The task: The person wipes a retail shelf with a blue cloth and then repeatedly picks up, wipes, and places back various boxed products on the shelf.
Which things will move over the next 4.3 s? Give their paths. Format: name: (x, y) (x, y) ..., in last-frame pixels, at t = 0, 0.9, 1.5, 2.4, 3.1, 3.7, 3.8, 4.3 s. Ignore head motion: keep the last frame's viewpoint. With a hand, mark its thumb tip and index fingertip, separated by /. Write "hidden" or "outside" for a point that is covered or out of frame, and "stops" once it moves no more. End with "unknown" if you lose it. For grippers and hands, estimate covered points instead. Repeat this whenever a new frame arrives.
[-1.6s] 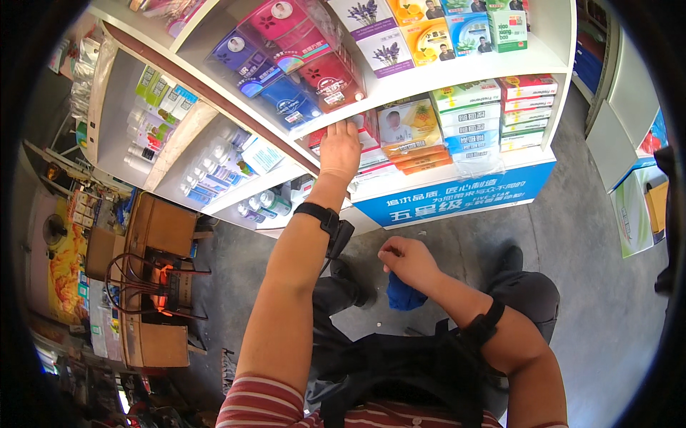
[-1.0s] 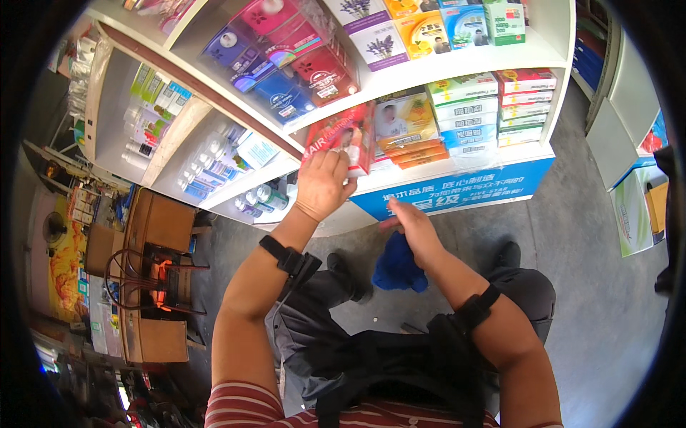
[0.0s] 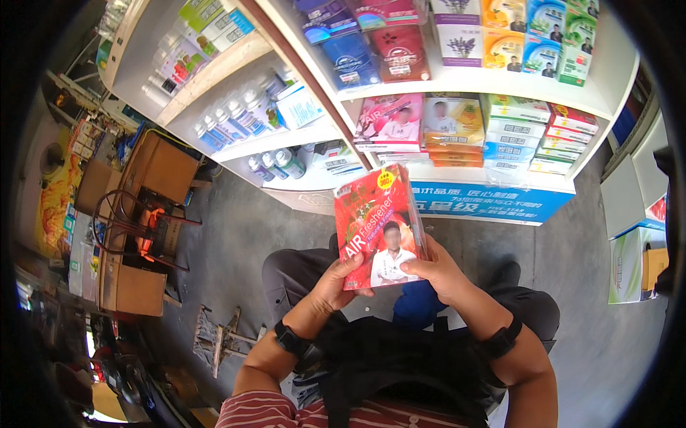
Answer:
blue cloth: (418, 304) (404, 300) (415, 292) (415, 304) (414, 306) (437, 278) (438, 278) (454, 273)
red air freshener box: (378, 227) (324, 151) (326, 148) (326, 148) hidden hidden hidden hidden
pink air freshener box: (389, 120) (389, 120) (391, 118) (345, 223) (310, 164) (323, 149) stops
left hand: (357, 250)/(372, 247) (319, 160)/(315, 157) (374, 128)/(383, 148) (306, 238)/(317, 230) (295, 172)/(304, 170) (342, 159)/(352, 170) (374, 161)/(376, 164) (447, 145)/(447, 114)
right hand: (403, 264)/(398, 235) (387, 269)/(382, 260) (395, 257)/(393, 250) (389, 270)/(389, 267) (393, 278)/(393, 272) (392, 282)/(392, 275) (393, 283)/(392, 277) (408, 271)/(407, 270)

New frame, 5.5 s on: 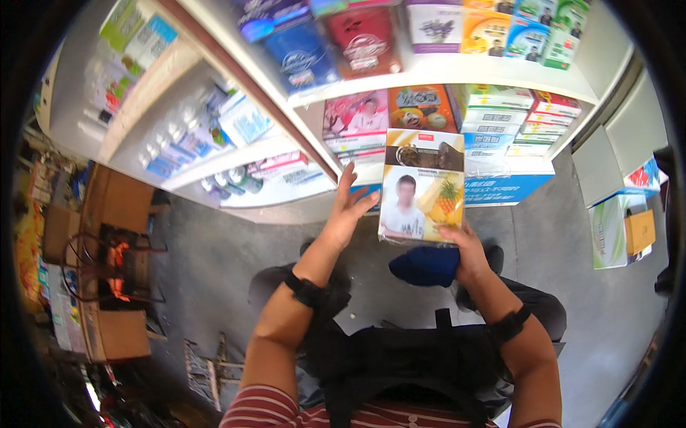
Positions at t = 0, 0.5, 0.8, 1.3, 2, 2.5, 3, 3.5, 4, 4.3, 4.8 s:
blue cloth: (426, 266) (430, 298) (428, 280) (434, 278) (404, 237) (393, 275) (392, 284) (397, 277) (394, 280) (393, 283) (447, 265)
yellow pineapple charcoal box: (422, 187) (365, 238) (366, 268) (370, 273) (357, 282) (342, 279) (251, 226) (260, 208) (269, 197) stops
left hand: (381, 197)/(354, 163) (349, 207)/(337, 192) (359, 222)/(356, 217) (373, 229)/(369, 220) (377, 280)/(371, 251) (362, 272)/(348, 252) (232, 230)/(238, 242) (241, 217)/(252, 223) (257, 212)/(274, 218) (273, 217)/(285, 220) (423, 158)/(421, 135)
right hand: (442, 230)/(437, 212) (405, 277)/(402, 258) (403, 250)/(408, 205) (418, 228)/(415, 220) (377, 268)/(372, 250) (372, 258)/(368, 232) (381, 244)/(381, 240) (395, 262)/(395, 254) (397, 269)/(397, 261) (386, 272)/(389, 266) (391, 279)/(393, 270)

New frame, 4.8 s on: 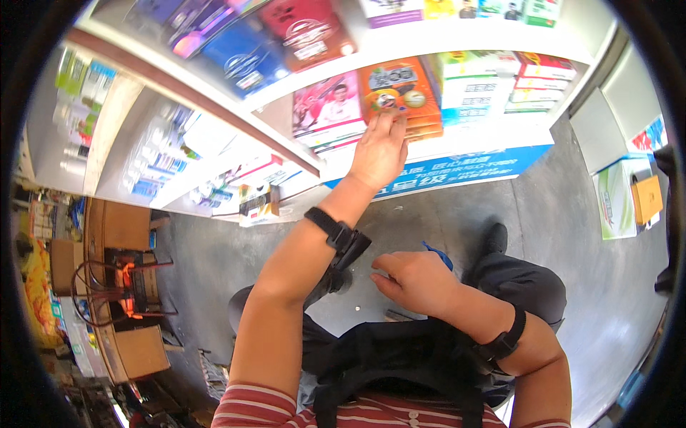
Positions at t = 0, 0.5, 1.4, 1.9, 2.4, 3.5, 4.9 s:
blue cloth: (439, 258) (470, 265) (461, 250) (389, 292) (330, 325) (394, 310) (425, 281)
orange charcoal box: (399, 91) (401, 103) (408, 174) (339, 230) (276, 290) (324, 258) (249, 203)
left hand: (404, 141)/(399, 116) (410, 153)/(399, 118) (375, 188)/(376, 188) (294, 272)/(284, 243) (262, 321)/(245, 285) (310, 274)/(323, 270) (273, 198)/(267, 195)
right hand: (379, 279)/(381, 268) (398, 280)/(405, 272) (453, 195)/(466, 178) (375, 238)/(368, 211) (298, 313)/(291, 277) (346, 283)/(355, 257) (353, 304)/(354, 291)

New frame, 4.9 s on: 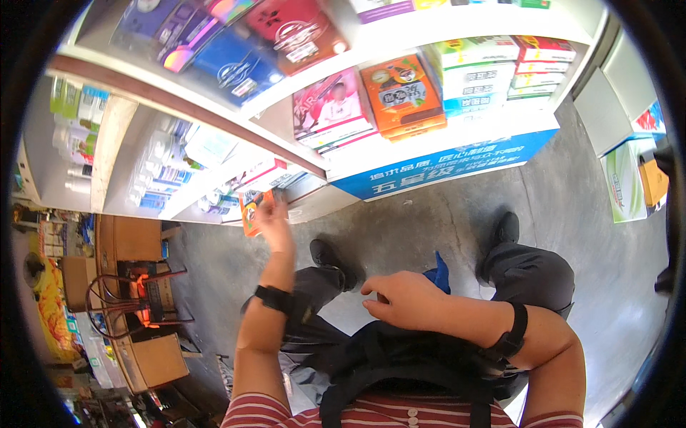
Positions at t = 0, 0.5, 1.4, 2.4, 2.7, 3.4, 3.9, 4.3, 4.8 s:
blue cloth: (437, 277) (477, 272) (478, 270) (352, 327) (364, 323) (385, 314) (393, 275) (414, 278) (438, 271)
orange charcoal box: (402, 93) (401, 94) (416, 128) (283, 286) (303, 305) (283, 276) (252, 210) (253, 201) (250, 212)
left hand: (280, 202)/(274, 198) (378, 114)/(381, 123) (391, 152)/(397, 153) (289, 327)/(266, 290) (299, 328)/(275, 301) (284, 305)/(294, 301) (244, 227)/(252, 233) (245, 218)/(250, 224) (279, 210)/(271, 204)
right hand: (366, 304)/(366, 291) (402, 289)/(400, 279) (402, 289)/(406, 286) (320, 306)/(314, 263) (328, 313)/(320, 285) (331, 299)/(341, 281) (357, 311)/(365, 301) (367, 311)/(374, 301) (503, 163)/(474, 161)

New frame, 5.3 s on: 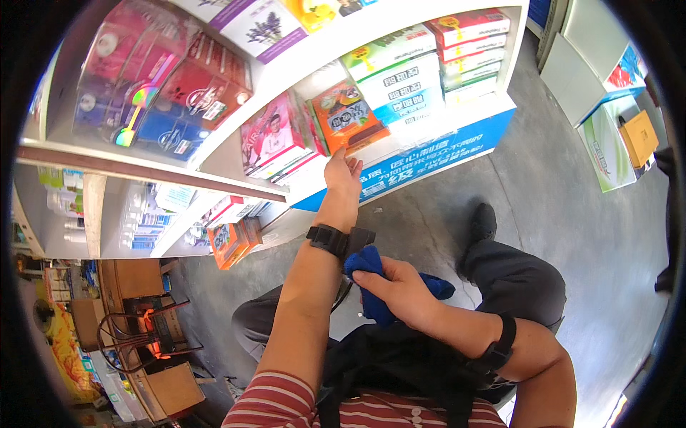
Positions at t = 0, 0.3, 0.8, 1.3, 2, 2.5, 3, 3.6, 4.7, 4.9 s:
blue cloth: (384, 287) (374, 293) (372, 286) (379, 293) (379, 224) (402, 173) (400, 179) (395, 180) (406, 178) (408, 178)
left hand: (341, 147)/(342, 149) (331, 141)/(332, 144) (335, 144)/(337, 145) (333, 147)/(335, 146) (349, 166)/(334, 155) (356, 175)/(341, 157) stops
right hand: (356, 275)/(354, 278) (351, 284)/(346, 287) (349, 278)/(349, 282) (349, 282)/(348, 285) (370, 204)/(374, 181) (391, 145)/(400, 128) (389, 148)/(397, 132) (388, 153)/(399, 129) (392, 158)/(397, 131) (394, 156)/(399, 132)

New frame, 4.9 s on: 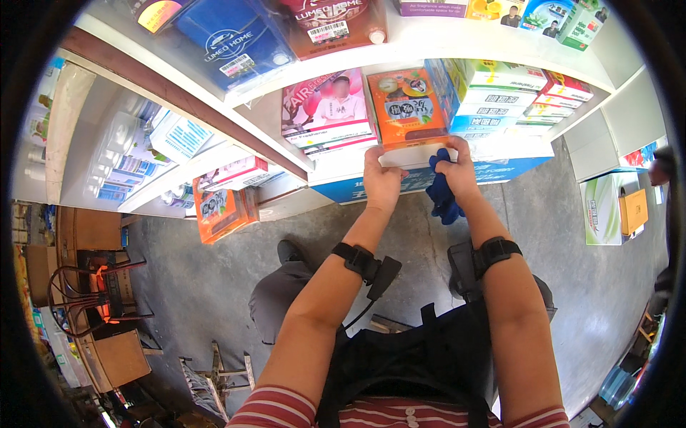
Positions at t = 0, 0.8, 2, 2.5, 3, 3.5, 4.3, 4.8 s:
blue cloth: (444, 189) (438, 270) (416, 254) (453, 248) (468, 251) (459, 259) (453, 254) (459, 258)
pink air freshener box: (324, 104) (325, 105) (324, 167) (359, 265) (373, 235) (359, 221) (372, 228) (372, 228)
green air freshener box: hidden hidden (333, 125) (333, 125) (333, 125) (333, 125) (335, 136) (374, 250)
left hand: (395, 167)/(385, 150) (300, 107)/(311, 114) (299, 192)/(302, 184) (353, 258)/(335, 245) (377, 238)/(364, 230) (350, 220)/(350, 203) (318, 159)/(322, 156) (336, 250)/(336, 243)
right hand: (438, 163)/(447, 140) (474, 240)/(470, 202) (420, 207)/(410, 194) (459, 209)/(449, 196) (474, 216)/(465, 205) (462, 233)/(457, 219) (451, 220)/(446, 206) (459, 218)/(454, 205)

